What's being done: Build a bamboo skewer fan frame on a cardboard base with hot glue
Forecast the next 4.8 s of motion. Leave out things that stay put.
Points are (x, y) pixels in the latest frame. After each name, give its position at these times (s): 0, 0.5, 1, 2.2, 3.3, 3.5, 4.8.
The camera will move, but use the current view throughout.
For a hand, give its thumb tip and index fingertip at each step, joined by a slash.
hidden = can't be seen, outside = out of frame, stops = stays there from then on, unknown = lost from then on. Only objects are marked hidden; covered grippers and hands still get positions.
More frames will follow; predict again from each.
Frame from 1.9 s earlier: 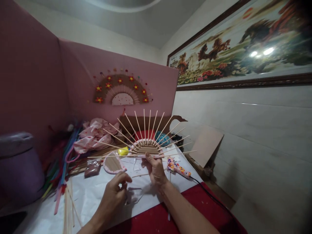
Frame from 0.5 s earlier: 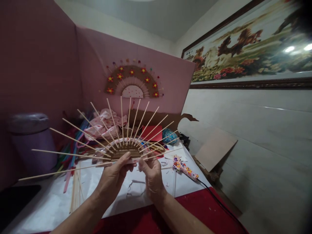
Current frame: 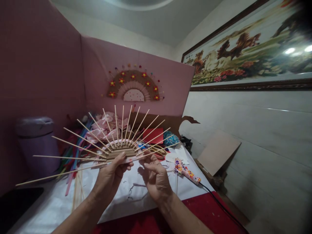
bamboo skewer fan frame with cardboard base: (119, 144) (119, 145) (120, 145) (119, 145) (118, 145) (118, 145) (110, 144)
left hand: (127, 154)/(128, 157) (127, 155)/(128, 157) (128, 155)/(128, 158) (129, 158)/(127, 156) (128, 155)/(126, 153) (128, 155)/(124, 151) (123, 153)/(117, 149)
right hand: (146, 165)/(148, 154) (145, 165)/(146, 154) (145, 165)/(147, 156) (149, 158)/(146, 154) (141, 168)/(142, 173) (148, 163)/(148, 161) (159, 174)/(157, 174)

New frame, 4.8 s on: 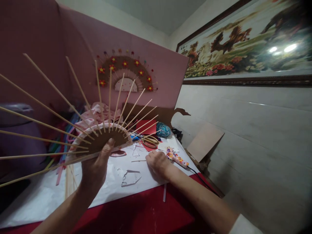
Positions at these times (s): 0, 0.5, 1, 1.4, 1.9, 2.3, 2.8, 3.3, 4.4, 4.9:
bamboo skewer fan frame with cardboard base: (101, 133) (94, 129) (105, 133) (105, 133) (105, 134) (106, 134) (110, 135) stops
single bamboo skewer: (148, 151) (143, 147) (145, 151) (145, 151) (146, 151) (146, 152) (143, 153) stops
left hand: (116, 141)/(109, 137) (107, 136)/(100, 132) (113, 140)/(116, 140) (114, 141)/(116, 141) (113, 141)/(115, 140) (112, 140)/(115, 139) (117, 142)/(120, 142) (119, 143)/(120, 142) stops
right hand: (151, 161)/(149, 162) (143, 154)/(141, 155) (147, 155)/(144, 153) (148, 155)/(144, 154) (148, 155)/(144, 154) (148, 156)/(143, 154) (146, 157)/(141, 152) (146, 155)/(142, 152) (146, 156)/(141, 156) (145, 156)/(141, 157)

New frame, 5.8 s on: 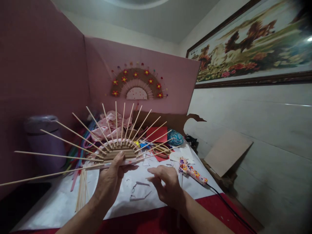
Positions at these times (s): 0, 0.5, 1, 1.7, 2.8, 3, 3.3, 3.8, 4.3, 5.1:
bamboo skewer fan frame with cardboard base: (118, 144) (123, 149) (119, 145) (145, 135) (151, 138) (152, 138) (152, 137) (148, 138) (142, 141) (126, 141)
single bamboo skewer: (153, 168) (154, 173) (156, 180) (150, 177) (154, 179) (155, 179) (154, 178) (151, 183) stops
left hand: (125, 152)/(128, 151) (130, 157)/(134, 157) (123, 152)/(131, 153) (137, 176)/(141, 170) (138, 168)/(133, 164) (133, 161)/(131, 165) (128, 166)/(133, 172) (140, 170)/(140, 166) (143, 169)/(143, 175) (134, 155)/(133, 154)
right hand: (152, 178)/(148, 173) (150, 178)/(141, 167) (145, 171)/(139, 182) (153, 148)/(155, 154) (159, 151)/(160, 153) (161, 150)/(161, 153) (161, 150)/(161, 152) (156, 150)/(156, 154) (153, 153)/(147, 158) (152, 155)/(150, 161)

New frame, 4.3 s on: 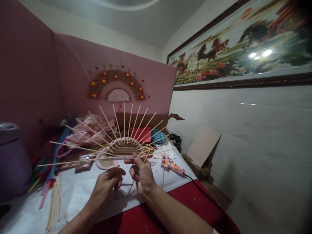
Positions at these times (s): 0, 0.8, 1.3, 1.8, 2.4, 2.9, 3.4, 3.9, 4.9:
bamboo skewer fan frame with cardboard base: (124, 143) (106, 144) (113, 150) (104, 154) (103, 154) (103, 155) (102, 155) (102, 154) (100, 154)
single bamboo skewer: (133, 185) (132, 184) (137, 177) (132, 182) (134, 182) (131, 184) stops
left hand: (125, 170)/(125, 176) (114, 158)/(114, 157) (117, 163)/(119, 163) (124, 166)/(126, 162) (122, 166)/(122, 164) (120, 164)/(122, 162) (121, 166)/(122, 164) (121, 167)/(122, 165) (119, 164)/(119, 162)
right hand: (134, 153)/(129, 159) (133, 155)/(132, 162) (138, 152)/(140, 154) (131, 157)/(134, 160) (133, 156)/(135, 162) (129, 160)/(132, 163) (128, 161)/(132, 163) (128, 162)/(132, 164) (127, 160)/(129, 163)

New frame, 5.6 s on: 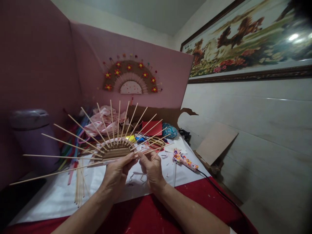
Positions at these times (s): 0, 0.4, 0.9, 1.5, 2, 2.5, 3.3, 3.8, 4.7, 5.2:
bamboo skewer fan frame with cardboard base: (115, 143) (110, 139) (99, 139) (102, 140) (100, 138) (115, 139) (113, 122) (116, 120) (117, 122) (125, 120)
single bamboo skewer: (143, 175) (158, 155) (145, 154) (138, 174) stops
left hand: (135, 155)/(134, 152) (129, 149)/(128, 147) (123, 146)/(121, 144) (125, 148)/(124, 147) (121, 146)/(120, 143) (135, 147)/(135, 147) (135, 128)/(135, 130) (135, 127)/(132, 128) (133, 128)/(131, 129) (142, 126)/(139, 127)
right hand: (139, 152)/(142, 154) (143, 153)/(143, 156) (140, 159)/(135, 160) (140, 157)/(133, 168) (132, 165)/(133, 160) (130, 156)/(130, 156) (138, 149)/(136, 147) (139, 150)/(139, 157) (148, 150)/(150, 155) (144, 135)/(145, 141)

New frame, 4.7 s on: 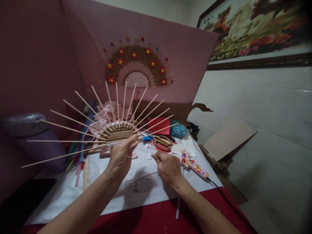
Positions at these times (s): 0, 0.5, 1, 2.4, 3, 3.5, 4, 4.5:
bamboo skewer fan frame with cardboard base: (119, 127) (128, 127) (125, 121) (137, 130) (132, 144) (132, 147) (131, 150) (132, 150)
left hand: (138, 135)/(135, 135) (148, 134)/(144, 135) (144, 128)/(141, 127) (153, 141)/(152, 142) (149, 155)/(146, 156) unknown
right hand: (154, 155)/(156, 159) (150, 144)/(151, 149) (155, 148)/(155, 157) (155, 161)/(151, 166) (149, 171)/(146, 171) (148, 170)/(147, 170) (149, 169)/(147, 170) (150, 167)/(149, 169)

